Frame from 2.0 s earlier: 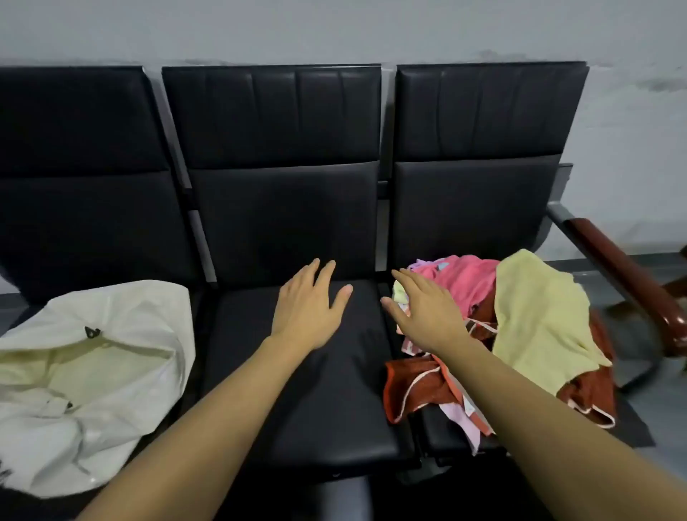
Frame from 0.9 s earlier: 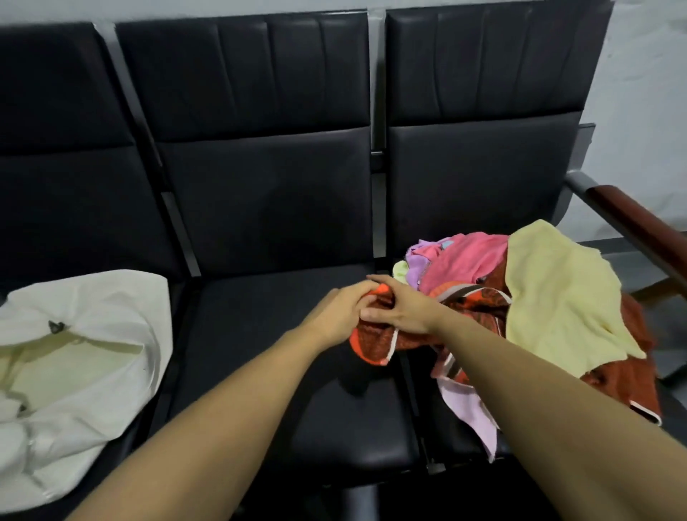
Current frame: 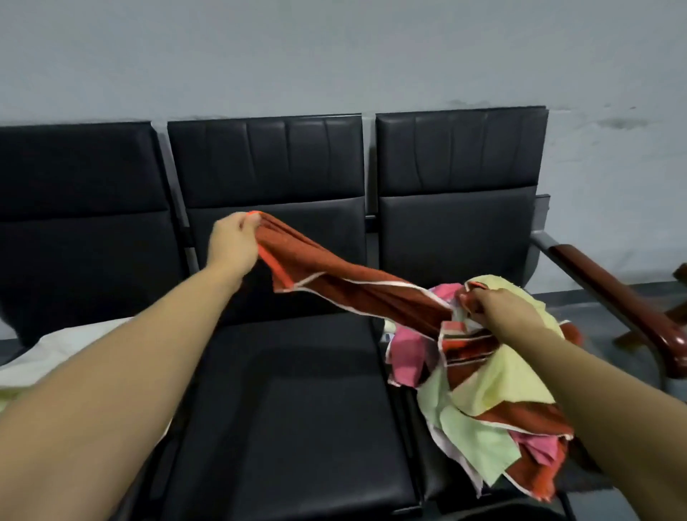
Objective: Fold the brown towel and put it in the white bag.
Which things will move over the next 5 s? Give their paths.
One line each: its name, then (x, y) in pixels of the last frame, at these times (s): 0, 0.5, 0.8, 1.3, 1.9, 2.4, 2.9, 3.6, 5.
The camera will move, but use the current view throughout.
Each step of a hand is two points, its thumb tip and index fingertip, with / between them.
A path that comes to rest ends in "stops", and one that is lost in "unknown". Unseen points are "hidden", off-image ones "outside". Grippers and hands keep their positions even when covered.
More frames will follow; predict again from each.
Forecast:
brown towel with orange patterned band: (365, 288) (285, 327) (271, 329) (241, 349) (301, 473) (232, 427) (239, 406) (272, 413) (308, 385)
brown towel with orange patterned band: (505, 381) (486, 402) stops
yellow towel: (510, 360) (496, 305) stops
left hand: (254, 213)/(262, 221) (296, 240)/(310, 248) (259, 248)/(268, 264) (94, 229)/(109, 241) (281, 396)/(293, 362) (166, 320)/(131, 344) (119, 380)/(69, 385) (142, 353)/(135, 340) (456, 404)/(436, 420)
right hand: (462, 307)/(467, 304) (305, 280)/(306, 245) (279, 310)/(287, 305) (337, 295)/(346, 284) (285, 391)/(261, 358) (367, 358)/(386, 347) (385, 355)/(399, 352) (397, 324)/(410, 325) (430, 321)/(420, 319)

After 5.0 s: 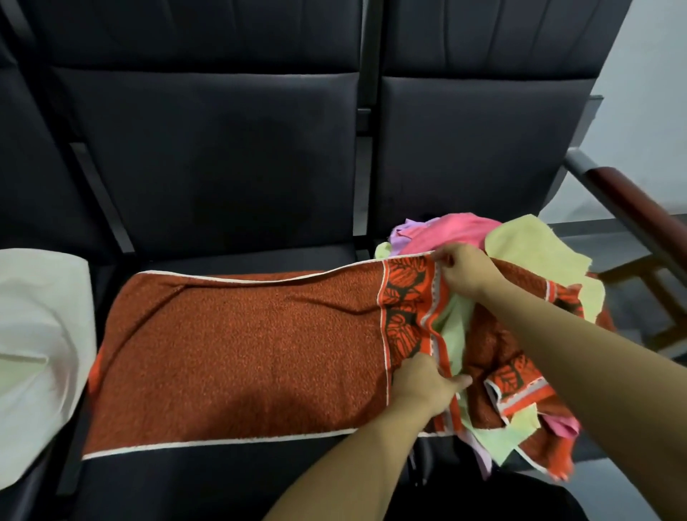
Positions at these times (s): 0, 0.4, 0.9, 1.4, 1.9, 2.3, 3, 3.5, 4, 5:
brown towel with orange patterned band: (274, 354) (272, 359) (278, 358) (301, 366) (278, 396) (259, 391) (268, 380) (222, 333) (239, 390) (280, 376)
left hand: (474, 377)/(444, 394) (432, 358)/(416, 358) (430, 343)/(432, 348) (406, 330)/(414, 348) (197, 355)/(202, 375) (138, 383)/(141, 397) (201, 354)/(185, 375) (74, 301)/(93, 314) (144, 364)/(111, 359) (276, 382)/(254, 338)
right hand: (443, 266)/(428, 261) (436, 281)/(428, 256) (439, 262)/(445, 229) (441, 241)/(437, 223) (249, 267)/(257, 243) (207, 288)/(212, 260) (334, 355)/(351, 371) (332, 289)/(330, 293) (314, 348)/(341, 326) (338, 345)/(339, 334)

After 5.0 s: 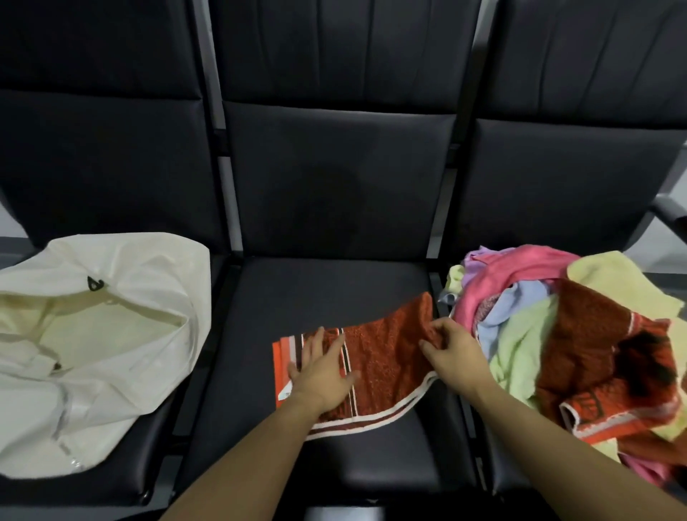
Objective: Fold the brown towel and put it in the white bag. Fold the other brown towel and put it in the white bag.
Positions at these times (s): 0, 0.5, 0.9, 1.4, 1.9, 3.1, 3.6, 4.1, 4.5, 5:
brown towel with orange patterned band: (365, 365) (318, 377) (332, 379) (318, 382) (333, 377) (108, 362) (129, 325) (141, 322) (133, 315) (128, 313)
left hand: (360, 370)/(342, 330) (271, 364)/(272, 391) (315, 362)/(295, 378) (291, 369)/(264, 366) (301, 360)/(286, 368) (20, 329)/(45, 314) (78, 303)/(84, 292) (108, 313)/(89, 289) (99, 307)/(99, 299) (108, 312)/(91, 293)
right hand: (422, 345)/(424, 335) (312, 377)/(313, 375) (354, 357)/(367, 347) (333, 369)/(346, 376) (347, 359)/(359, 357) (93, 324)/(99, 320) (128, 309)/(133, 273) (137, 325)/(139, 292) (120, 310)/(139, 280) (113, 313)/(122, 278)

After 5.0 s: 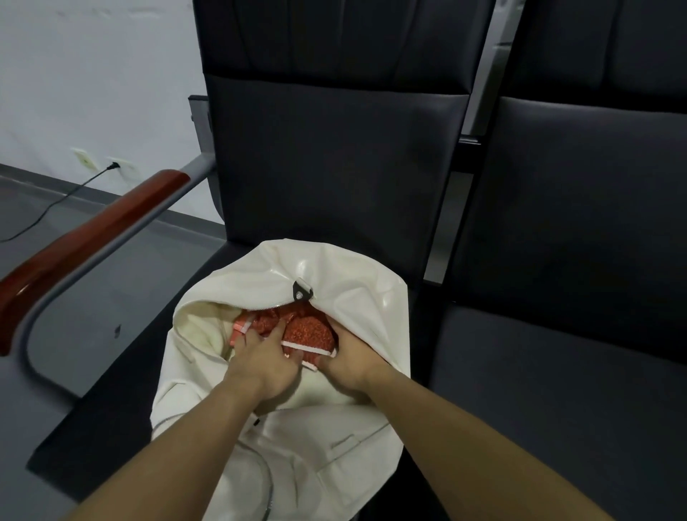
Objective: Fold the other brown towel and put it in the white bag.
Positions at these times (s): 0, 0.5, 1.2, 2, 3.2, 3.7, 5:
brown towel with orange patterned band: (298, 333) (272, 326) stops
yellow towel: outside outside outside outside (679, 512) (659, 510) hidden
left hand: (298, 343)/(280, 312) (402, 330)/(377, 305) outside unknown
right hand: (309, 352)/(319, 306) (441, 370)/(432, 317) outside unknown

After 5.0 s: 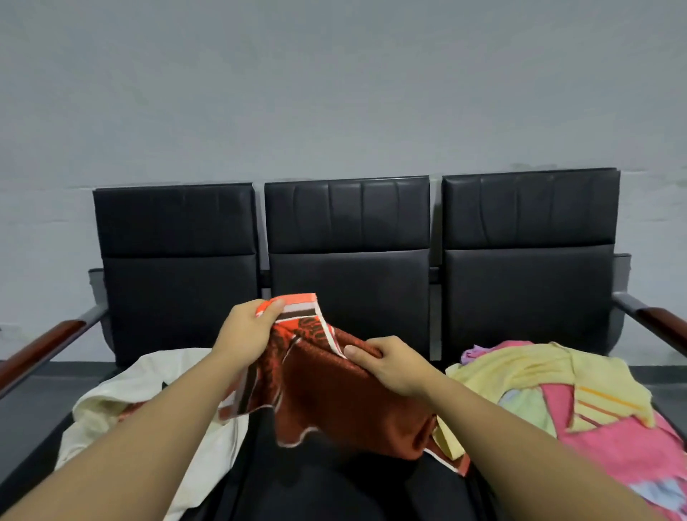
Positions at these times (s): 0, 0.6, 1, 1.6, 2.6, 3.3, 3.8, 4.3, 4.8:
brown towel with orange patterned band: (338, 392) (368, 404) (331, 401) (291, 399) (344, 419) (337, 437) (355, 447) (374, 425) (375, 427)
left hand: (280, 299)/(281, 322) (282, 302)/(283, 320) (213, 296)/(208, 312) (135, 289)/(131, 299) (141, 324)/(147, 321) (166, 325)/(166, 333) (220, 319)/(232, 341) (367, 323)/(369, 323) (363, 343)/(386, 319)
right hand: (344, 350)/(362, 370) (430, 416)/(447, 407) (457, 395)/(467, 389) (475, 416)/(483, 413) (472, 400)/(498, 398) (493, 363)/(522, 380) (453, 321)/(460, 342) (388, 317)/(369, 333) (374, 314)/(368, 329)

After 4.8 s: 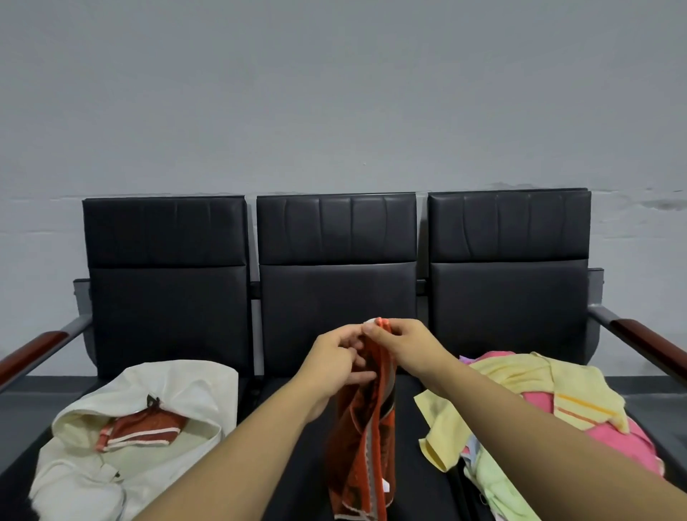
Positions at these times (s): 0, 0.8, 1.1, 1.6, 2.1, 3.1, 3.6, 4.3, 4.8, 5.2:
brown towel with orange patterned band: (365, 430) (416, 407) (400, 398) (359, 356) (345, 377) (363, 510) (361, 490) (358, 499) (363, 484) (359, 479)
left hand: (353, 351)/(375, 327) (371, 453)/(371, 433) (342, 402)/(334, 388) (270, 290)/(271, 297) (263, 305)/(265, 311) (279, 488)/(276, 502) (288, 435)/(288, 445) (344, 507)/(326, 518) (336, 469)/(326, 447) (330, 451)/(327, 477)
right hand: (364, 322)/(358, 337) (413, 266)/(414, 289) (437, 263)/(427, 286) (446, 286)/(443, 301) (432, 301)/(423, 320) (449, 474)/(449, 504) (425, 433)/(428, 446) (355, 479)/(345, 457) (376, 464)/(392, 450) (382, 458)/(398, 472)

